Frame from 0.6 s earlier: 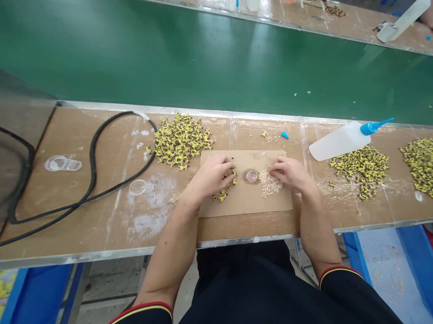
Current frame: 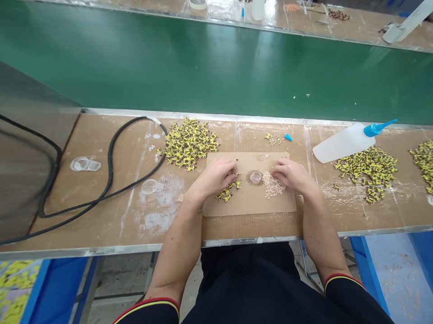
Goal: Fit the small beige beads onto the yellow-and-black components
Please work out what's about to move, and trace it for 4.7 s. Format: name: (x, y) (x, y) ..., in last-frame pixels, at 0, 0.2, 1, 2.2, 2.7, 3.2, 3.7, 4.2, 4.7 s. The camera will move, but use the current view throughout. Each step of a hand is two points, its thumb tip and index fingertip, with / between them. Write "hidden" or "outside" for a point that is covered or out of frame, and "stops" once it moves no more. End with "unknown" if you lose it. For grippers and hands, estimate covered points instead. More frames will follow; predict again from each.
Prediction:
small beige bead: hidden hidden (261, 183) (263, 176) (263, 174) (265, 176) hidden hidden hidden
left hand: (235, 174)/(233, 176) (234, 170)/(232, 173) (259, 182)/(259, 183) (232, 159)/(235, 159) (233, 158)/(232, 150) (258, 180)/(260, 177) (261, 182)/(262, 180) (257, 181)/(262, 175) (257, 182)/(248, 159)
right hand: (274, 173)/(272, 177) (277, 169)/(274, 174) (262, 187)/(269, 179) (265, 173)/(264, 177) (266, 173)/(266, 177) (267, 177)/(266, 182) (264, 179)/(263, 184) (263, 180)/(261, 184) (259, 179)/(261, 183)

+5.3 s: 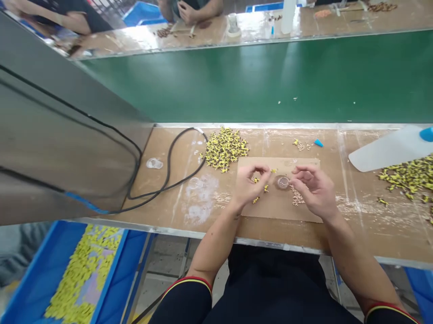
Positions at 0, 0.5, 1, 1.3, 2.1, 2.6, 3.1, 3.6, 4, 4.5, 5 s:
yellow-and-black component: hidden hidden hidden hidden hidden (250, 163) (248, 162) (250, 156) (256, 157) (279, 176) (282, 176)
small beige bead: hidden hidden hidden hidden (301, 179) (297, 177) (291, 178) (289, 179) (297, 176) (298, 181) (293, 180)
left hand: (268, 170)/(268, 172) (222, 146)/(224, 145) (263, 179)/(265, 175) (261, 174)/(264, 177) (257, 172)/(263, 170) (253, 159)/(249, 155) (250, 164)/(250, 158) (253, 159)/(248, 153) (260, 161)/(254, 151) (282, 180)/(277, 171) (282, 180)/(279, 174)
right hand: (291, 181)/(294, 169) (308, 173)/(308, 169) (304, 185)/(300, 185) (302, 184)/(299, 190) (303, 179)/(302, 183) (295, 179)/(297, 178) (291, 178)/(292, 178) (290, 179)/(290, 180) (297, 177)/(296, 176) (297, 181)/(296, 181) (293, 181)/(293, 182)

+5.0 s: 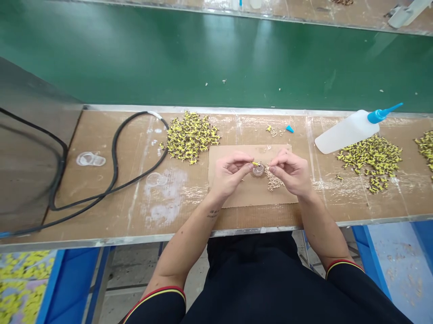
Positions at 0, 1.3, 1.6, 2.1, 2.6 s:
left hand: (257, 168)/(253, 161) (265, 171)/(260, 169) (264, 172)/(255, 158) (259, 173)/(259, 165) (257, 174)/(254, 167)
right hand: (268, 168)/(267, 169) (264, 171)/(262, 171) (263, 169)/(261, 171) (261, 170)/(259, 172) (262, 173)/(258, 170)

